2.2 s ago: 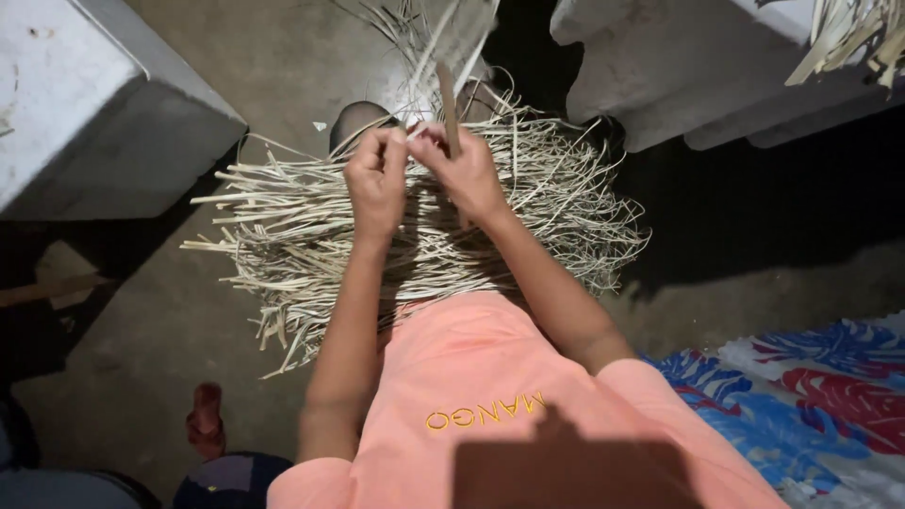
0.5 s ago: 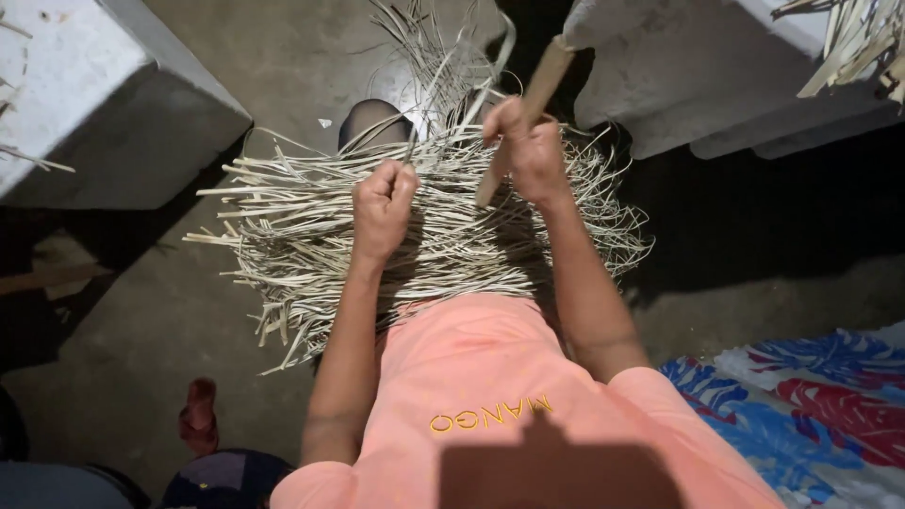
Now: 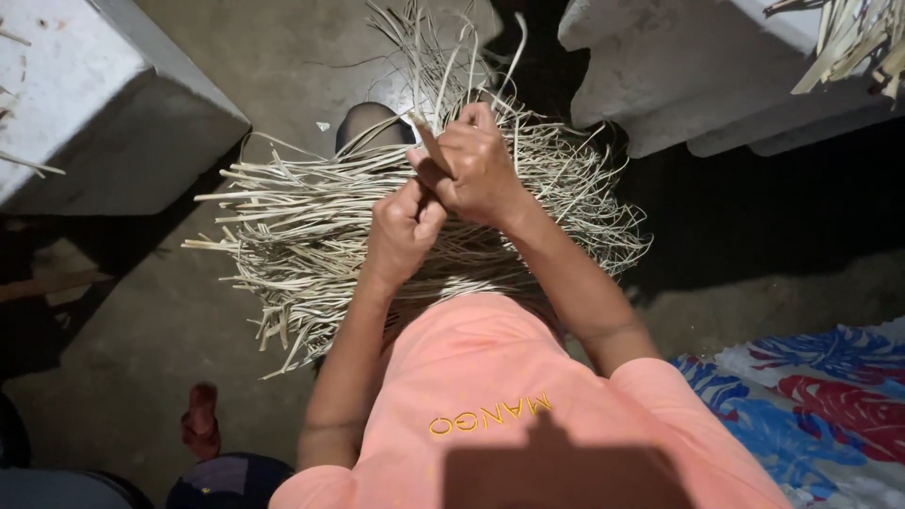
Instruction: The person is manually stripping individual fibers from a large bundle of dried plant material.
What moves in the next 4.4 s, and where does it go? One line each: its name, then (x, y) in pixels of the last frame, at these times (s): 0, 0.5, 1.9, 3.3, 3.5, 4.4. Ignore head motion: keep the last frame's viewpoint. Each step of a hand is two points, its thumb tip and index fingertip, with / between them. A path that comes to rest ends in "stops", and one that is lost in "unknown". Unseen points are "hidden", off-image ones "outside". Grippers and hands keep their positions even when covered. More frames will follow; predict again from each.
flat wooden scraping stick: (436, 151) (471, 78) (471, 169) (452, 175) (582, 70) (637, 112)
small bunch of dried fiber strands: (450, 88) (451, 148) (427, 183) (476, 171) (503, 210) (489, 161)
left hand: (432, 206)/(435, 202) (446, 230)/(452, 243) (413, 238)/(401, 262) (455, 251)/(442, 273) (453, 310)/(446, 321) (453, 229)/(450, 252)
right hand: (412, 149)/(434, 177) (451, 65)/(469, 95) (418, 202)/(430, 176) (443, 142)/(428, 145) (555, 57)/(583, 67) (617, 80)/(608, 93)

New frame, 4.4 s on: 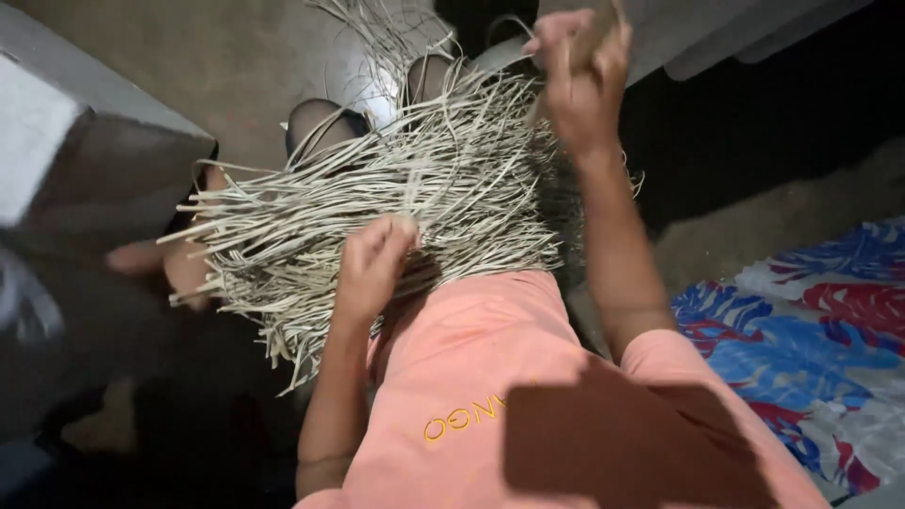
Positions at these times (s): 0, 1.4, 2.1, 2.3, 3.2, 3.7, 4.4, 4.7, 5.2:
flat wooden scraping stick: (577, 59) (479, 197) (555, 23) (462, 180) (480, 129) (403, 176) (571, 55) (737, 76) (526, 146)
small bunch of dried fiber strands: (431, 148) (429, 159) (454, 163) (412, 141) (400, 135) (446, 132) (461, 195) (522, 132) (338, 172)
left hand: (410, 229)/(412, 252) (383, 238)/(387, 263) (391, 287)/(389, 310) (385, 225)/(386, 247) (387, 200)/(391, 222) (418, 220)/(405, 239) (365, 329)/(367, 337) (304, 250)/(311, 267) (319, 221)/(322, 233)
right hand: (547, 28)/(542, 45) (452, 205)/(426, 201) (510, 23)/(500, 59) (426, 152)/(421, 155) (433, 157)/(434, 154) (380, 185)/(386, 173) (555, 14)/(552, 64) (718, 15)/(704, 17) (480, 144)/(482, 64)

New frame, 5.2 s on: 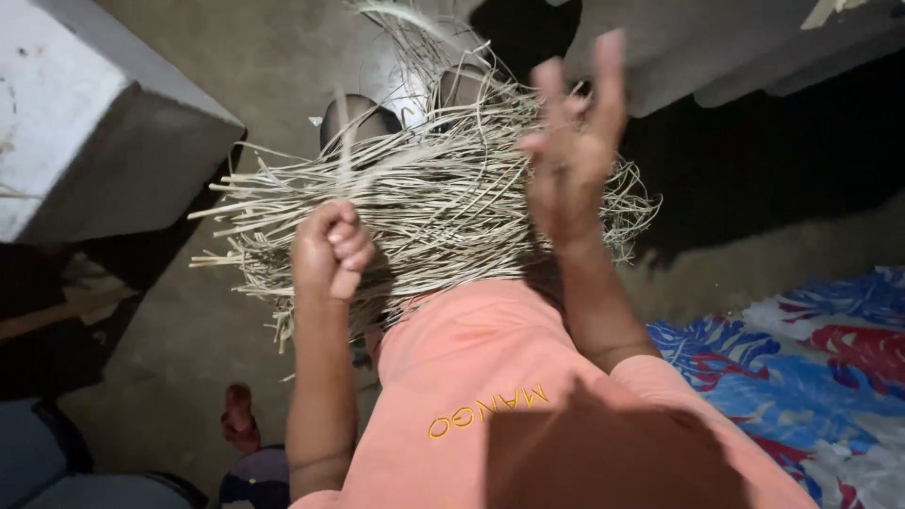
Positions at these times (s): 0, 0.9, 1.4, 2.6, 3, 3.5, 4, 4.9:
flat wooden scraping stick: (568, 153) (377, 174) (524, 60) (439, 182) (397, 181) (489, 80) (436, 162) (508, 103)
small bunch of dried fiber strands: (371, 163) (400, 140) (426, 192) (411, 184) (428, 149) (395, 226) (388, 226) (441, 169)
left hand: (346, 208)/(348, 221) (365, 225)/(372, 243) (347, 301)/(349, 324) (397, 230)/(383, 253) (400, 222)/(393, 243) (312, 353)/(305, 369) (343, 302)/(331, 287) (403, 213)/(414, 228)
right hand: (525, 146)/(534, 71) (340, 174)/(375, 204) (498, 33)/(496, 72) (398, 160)/(379, 174) (368, 174)/(406, 200) (460, 48)/(477, 96) (395, 140)/(445, 166) (470, 89)/(471, 79)

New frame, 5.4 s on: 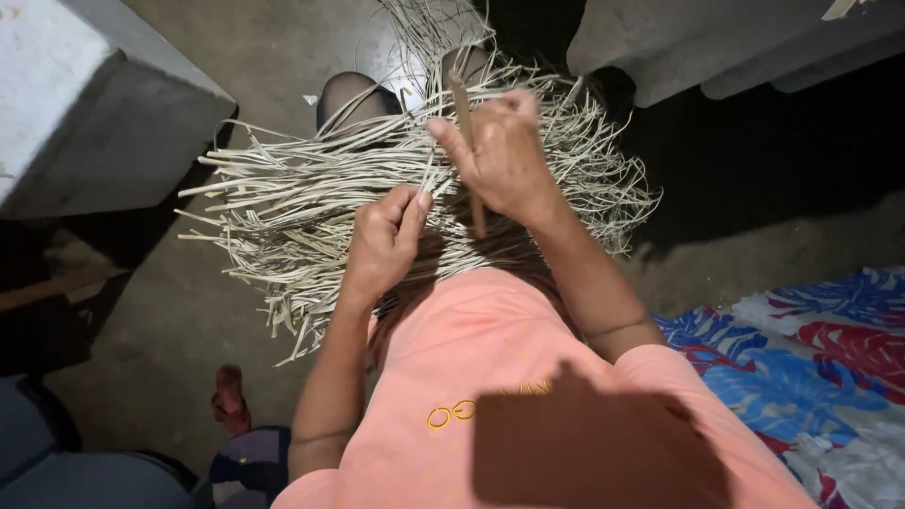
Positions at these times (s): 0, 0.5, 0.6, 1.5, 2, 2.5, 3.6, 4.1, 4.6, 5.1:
flat wooden scraping stick: (468, 156) (449, 169) (468, 153) (517, 121) (417, 221) (522, 95) (551, 123) (419, 225) (527, 78) (443, 149)
small bunch of dried fiber strands: (431, 158) (457, 138) (453, 159) (445, 173) (451, 166) (476, 202) (425, 155) (450, 152) (405, 179) (417, 200)
left hand: (423, 202)/(429, 214) (441, 205)/(450, 220) (447, 214)/(455, 227) (421, 255)/(426, 265) (422, 244)/(418, 262) (435, 284)/(431, 300) (370, 238)/(381, 244) (392, 251)/(401, 259) (372, 268)/(387, 276) (396, 261)/(407, 267)
right hand: (433, 123)/(464, 165) (414, 149)/(452, 174) (435, 124)/(463, 155) (498, 88)/(540, 89) (389, 210)/(414, 209) (502, 61)/(512, 94) (509, 106)/(501, 107) (379, 202)/(406, 222) (498, 57)/(499, 66) (415, 117)/(435, 156)

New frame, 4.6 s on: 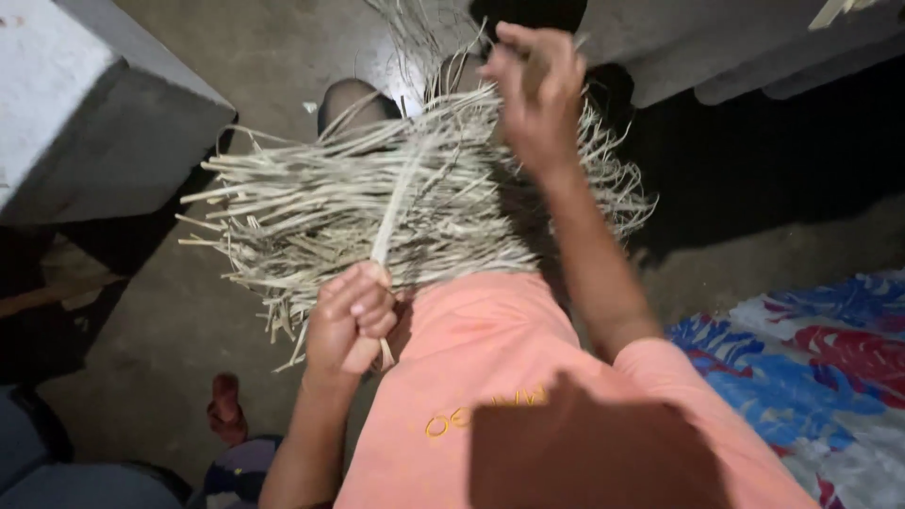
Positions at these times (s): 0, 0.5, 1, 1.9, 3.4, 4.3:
flat wooden scraping stick: (526, 85) (442, 155) (401, 261) (410, 252) (419, 175) (409, 139)
small bunch of dried fiber strands: (404, 184) (416, 204) (433, 188) (441, 152) (371, 204) (352, 234)
left hand: (371, 273)/(387, 280) (396, 265)/(406, 271) (392, 270)/(392, 273) (377, 256)/(376, 272) (353, 264)/(353, 282) (281, 343)/(292, 339)
right hand: (498, 63)/(498, 72) (415, 122)/(434, 161) (394, 242)/(369, 226) (361, 223)/(387, 233) (374, 161)/(374, 161) (375, 113)/(377, 98)

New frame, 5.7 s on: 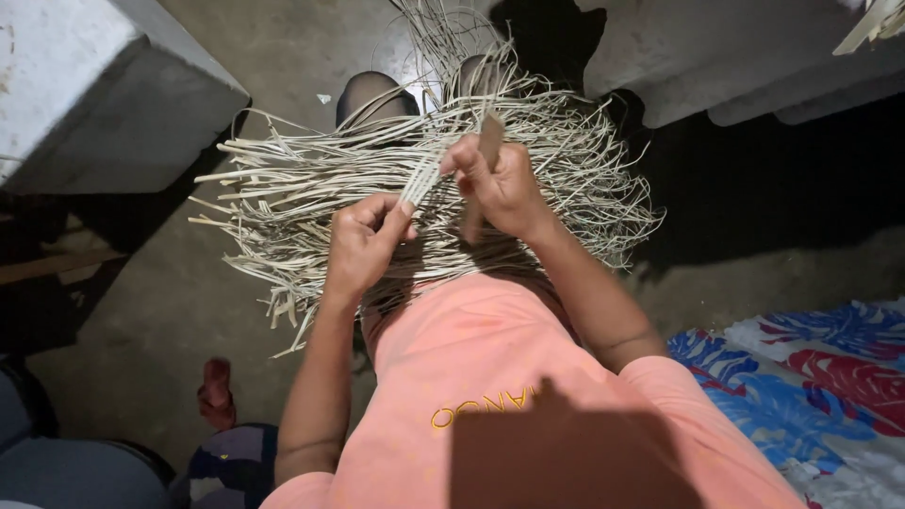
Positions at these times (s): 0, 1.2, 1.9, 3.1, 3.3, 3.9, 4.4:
flat wooden scraping stick: (481, 178) (471, 194) (454, 214) (413, 212) (477, 148) (412, 254) (540, 87)
small bunch of dried fiber strands: (424, 173) (435, 176) (438, 155) (446, 178) (450, 207) (436, 206) (454, 200)
left hand: (409, 210)/(418, 218) (426, 214)/(434, 224) (432, 227)/(431, 233) (420, 246)/(425, 244) (423, 267)/(425, 269) (387, 240)/(379, 252) (396, 279)/(410, 293)
right hand: (454, 152)/(440, 180) (442, 169)/(447, 191) (412, 190)/(445, 204) (397, 178)/(393, 185) (449, 103)/(474, 97) (380, 227)/(396, 224) (509, 53)/(520, 90)

